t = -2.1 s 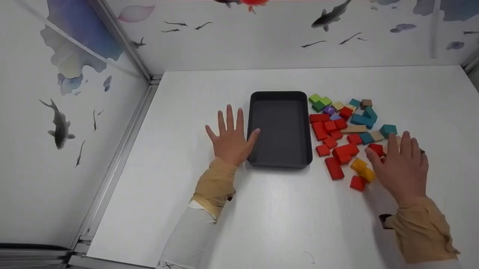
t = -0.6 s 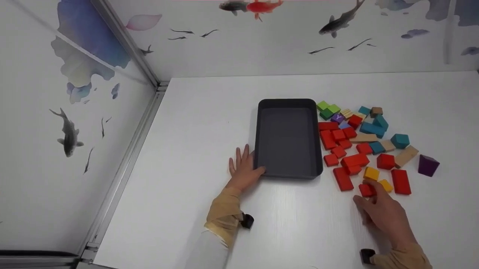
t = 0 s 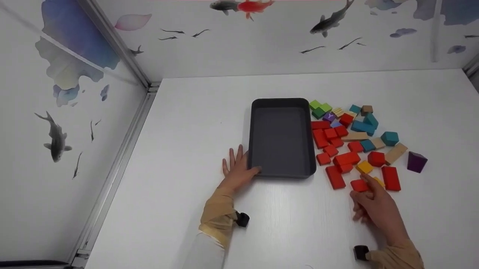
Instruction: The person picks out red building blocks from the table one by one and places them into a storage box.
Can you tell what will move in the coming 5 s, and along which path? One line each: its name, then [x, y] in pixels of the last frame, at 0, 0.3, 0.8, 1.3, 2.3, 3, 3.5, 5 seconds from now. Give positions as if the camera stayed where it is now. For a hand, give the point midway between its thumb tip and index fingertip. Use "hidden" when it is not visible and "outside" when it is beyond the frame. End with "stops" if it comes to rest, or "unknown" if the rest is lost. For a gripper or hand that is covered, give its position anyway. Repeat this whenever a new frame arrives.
small red block: [359, 185] [358, 187] [354, 193] [354, 189] [342, 181] [327, 180] [319, 176] [312, 178]
right hand: [359, 182] [357, 185] [351, 192] [353, 187] [342, 179] [328, 179] [320, 177] [311, 178]

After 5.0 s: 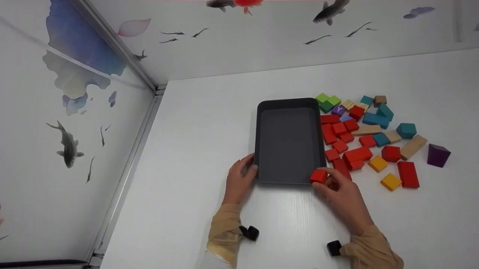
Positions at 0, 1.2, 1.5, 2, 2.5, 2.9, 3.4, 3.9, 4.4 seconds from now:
small red block: [319, 176] [313, 159] stops
right hand: [318, 176] [317, 177] [317, 177] [320, 174] [339, 166] [341, 167] [337, 167] [334, 172] [339, 171]

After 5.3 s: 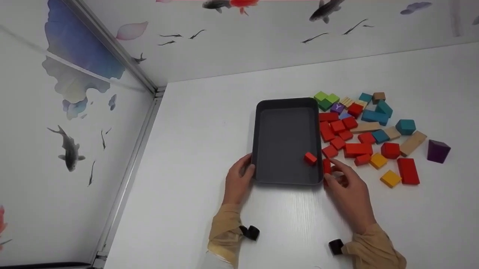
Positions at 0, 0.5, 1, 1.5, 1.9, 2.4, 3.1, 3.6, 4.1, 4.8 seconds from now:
long red block: [327, 169] [325, 169] [327, 173] [328, 173] [316, 177] [309, 179] [311, 182] [300, 179] stops
right hand: [329, 166] [329, 166] [328, 167] [328, 170] [319, 173] [313, 179] [311, 182] [312, 181] [315, 177] [333, 163]

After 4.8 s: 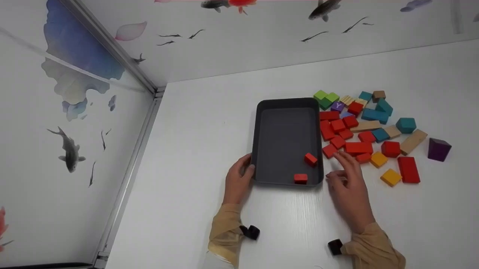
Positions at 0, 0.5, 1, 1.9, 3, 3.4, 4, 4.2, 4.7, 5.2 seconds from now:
small red block: [330, 151] [330, 151] [328, 150] [328, 149] [328, 170] [328, 170] [329, 169] [326, 165] stops
right hand: [333, 162] [329, 164] [328, 163] [326, 160] [325, 171] [325, 169] [324, 165] stops

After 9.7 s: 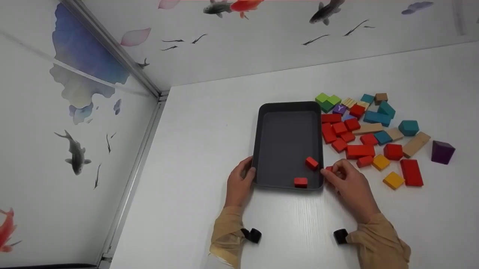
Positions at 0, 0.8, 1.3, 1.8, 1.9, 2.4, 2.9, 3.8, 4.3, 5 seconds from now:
small red block: [329, 170] [330, 165] [329, 163] [319, 172] [318, 173] [317, 176] [317, 171] [311, 172] stops
right hand: [329, 172] [331, 164] [329, 162] [321, 170] [320, 171] [317, 174] [317, 174] [319, 170] [346, 155] [348, 154]

